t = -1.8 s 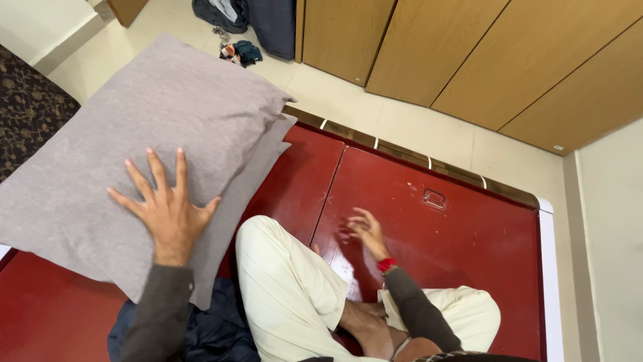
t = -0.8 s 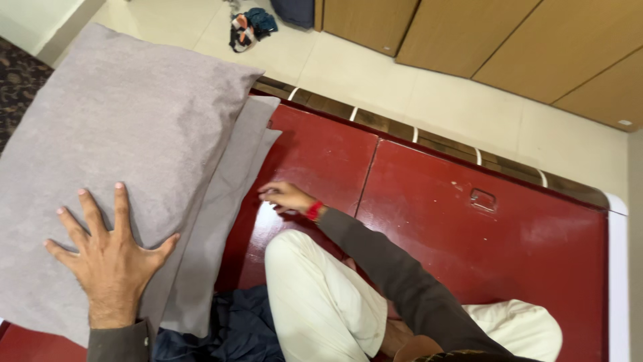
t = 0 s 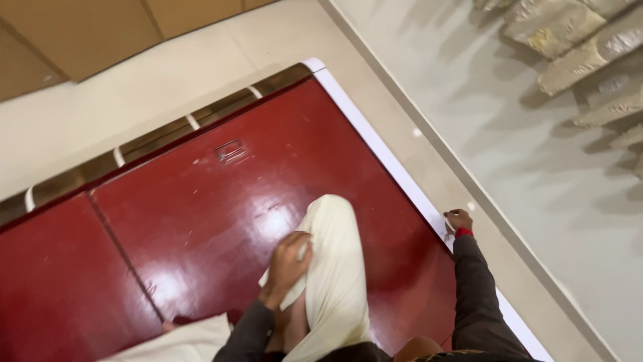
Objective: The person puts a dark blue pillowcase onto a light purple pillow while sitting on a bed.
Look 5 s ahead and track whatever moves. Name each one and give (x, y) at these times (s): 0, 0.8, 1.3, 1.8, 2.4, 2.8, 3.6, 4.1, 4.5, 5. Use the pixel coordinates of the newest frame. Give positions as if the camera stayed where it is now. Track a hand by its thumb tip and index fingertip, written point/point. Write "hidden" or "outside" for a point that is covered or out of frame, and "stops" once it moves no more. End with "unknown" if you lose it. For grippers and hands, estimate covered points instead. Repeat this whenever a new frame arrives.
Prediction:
light purple pillow: hidden hidden (563, 201) (553, 187) (397, 206) (416, 209) (410, 209) (448, 187) (409, 214) (405, 215)
left hand: (309, 247)/(309, 237) (381, 276)/(386, 267) (357, 274)/(361, 265) (362, 209)/(373, 195) (324, 182)/(308, 180) (343, 176)/(330, 164) (354, 191)/(329, 181) (317, 171)/(326, 158) (323, 191)/(315, 185) (315, 187)/(314, 187)
right hand: (443, 207)/(447, 207) (448, 219)/(444, 215) (536, 196)/(536, 201) outside/(635, 268) (485, 217)/(498, 215) (509, 250)/(521, 248) (493, 210)/(513, 213) (567, 221)/(555, 205) (503, 208)/(518, 188) (402, 197)/(422, 173)

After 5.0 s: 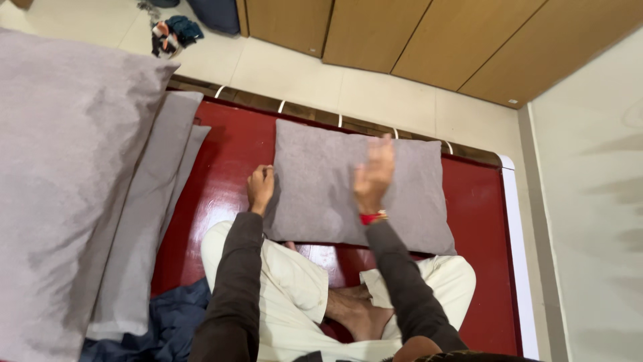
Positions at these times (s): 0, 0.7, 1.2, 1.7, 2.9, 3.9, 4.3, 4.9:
light purple pillow: (357, 191) (356, 188) (357, 191) (376, 254) (357, 280) (349, 304) stops
dark blue pillowcase: (166, 324) (166, 324) (166, 324) (166, 324) (166, 324) (166, 324) outside (206, 337)
left hand: (270, 165)/(269, 167) (275, 169)/(268, 158) (291, 168)/(274, 172) (326, 150)/(324, 150) (314, 260)/(297, 238) (320, 235)/(318, 219) (190, 341)/(173, 322) (130, 273)/(135, 262)
right hand: (348, 168)/(365, 145) (398, 162)/(413, 142) (432, 192)/(447, 198) (433, 285)/(422, 276) (415, 280)/(416, 260) (373, 248)/(368, 228) stops

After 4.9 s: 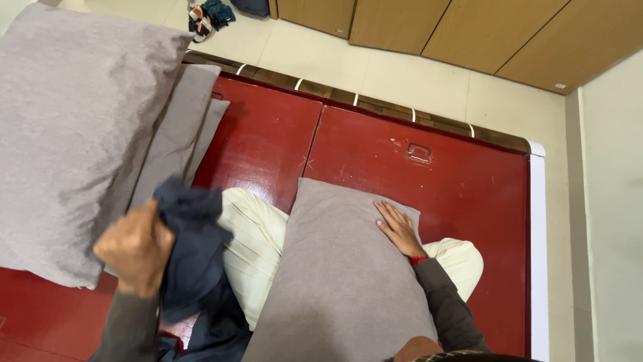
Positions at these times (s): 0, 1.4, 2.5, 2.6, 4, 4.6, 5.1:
dark blue pillowcase: (189, 246) (261, 149) (261, 169) stops
dark blue pillowcase: hidden hidden hidden hidden hidden (190, 267) (223, 178)
left hand: (149, 210)/(153, 201) (254, 166)/(258, 166) (206, 185)/(186, 173) (229, 153)/(207, 132) (202, 296)/(201, 284) (170, 242)/(174, 242) (245, 138)/(242, 105)

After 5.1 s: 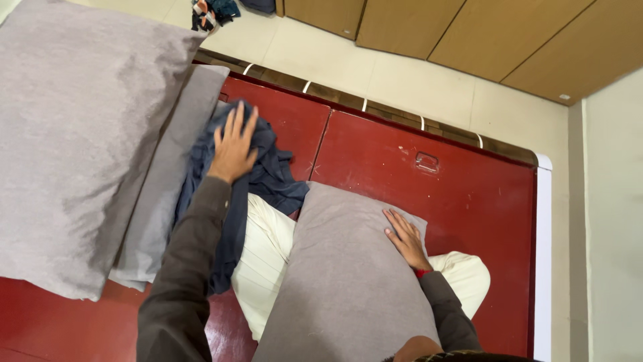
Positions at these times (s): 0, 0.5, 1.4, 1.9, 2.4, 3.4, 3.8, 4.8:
dark blue pillowcase with logo: hidden hidden hidden hidden hidden (364, 195) (393, 188) (406, 178)
dark blue pillowcase: hidden hidden hidden (178, 157) (235, 165) (235, 165) (231, 166) (290, 164)
left hand: (251, 147)/(250, 114) (199, 185)/(196, 190) (205, 301)/(176, 287) (132, 168)/(131, 168) (182, 314)/(170, 332) (322, 179)/(322, 161) (215, 203)/(223, 185) (362, 183)/(349, 165)
right hand: (387, 230)/(385, 211) (385, 227)/(384, 209) (383, 229)/(382, 211) (385, 232)/(383, 213) (382, 232)/(381, 213) (397, 189)/(399, 184) (453, 200)/(464, 196) (449, 183)/(457, 161)

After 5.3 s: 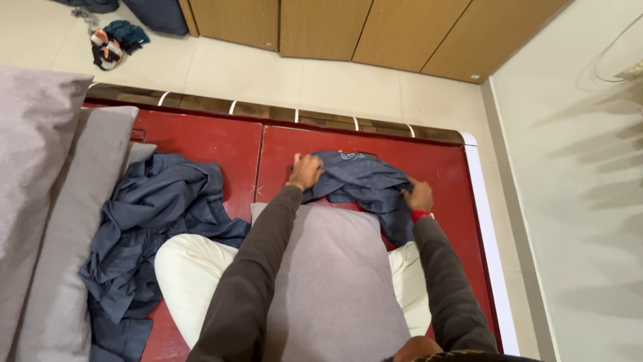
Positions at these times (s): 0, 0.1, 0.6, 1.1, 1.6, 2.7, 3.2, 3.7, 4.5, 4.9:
light purple pillow: (332, 284) (332, 284) (332, 284) (332, 284) (332, 284) (326, 310) (326, 306) (333, 296) (318, 283) (314, 288)
dark blue pillowcase with logo: (362, 183) (358, 181) (347, 51) (305, 153) (305, 152) (302, 157) (302, 159) (295, 140) (301, 140) (301, 146)
left hand: (323, 169)/(323, 163) (318, 139)/(315, 141) outside (248, 208)/(253, 200) (251, 206)/(264, 193) (255, 218)/(265, 195) (259, 211)/(265, 206) (263, 212)/(265, 210) (249, 185)/(252, 180) (249, 187)/(247, 185)
right hand: (399, 187)/(408, 176) (411, 170)/(411, 168) (500, 32)/(494, 25) (373, 213)/(365, 211) (294, 212)/(298, 203) (301, 229)/(301, 226) (293, 228)/(308, 219) (347, 202)/(347, 201) (276, 202)/(288, 194) (273, 203)/(272, 190)

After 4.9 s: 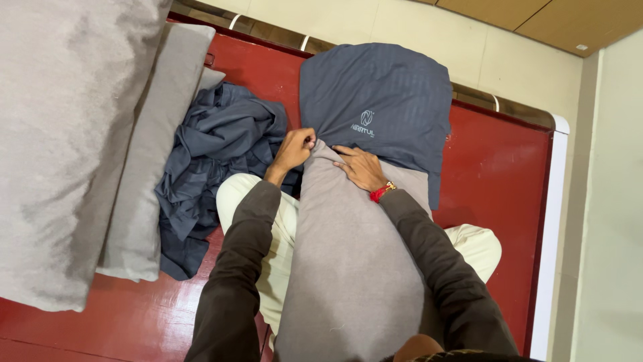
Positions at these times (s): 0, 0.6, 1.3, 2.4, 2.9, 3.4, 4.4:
light purple pillow: (357, 256) (357, 265) (354, 260) (360, 264) (365, 275) stops
dark blue pillowcase with logo: (376, 109) (373, 112) (370, 112) (370, 116) (364, 120) (365, 118) (374, 131)
left hand: (311, 142)/(311, 139) (305, 165)/(309, 162) (298, 148)/(298, 146) (307, 172)/(309, 169) (379, 190)/(371, 181) (394, 184)/(387, 178) (322, 162)/(324, 157)
right hand: (334, 165)/(335, 150) (333, 162)/(334, 153) (328, 163)/(332, 152) (408, 154)/(409, 147) (419, 180)/(417, 174) (425, 179)/(421, 168) (409, 181)/(411, 176)

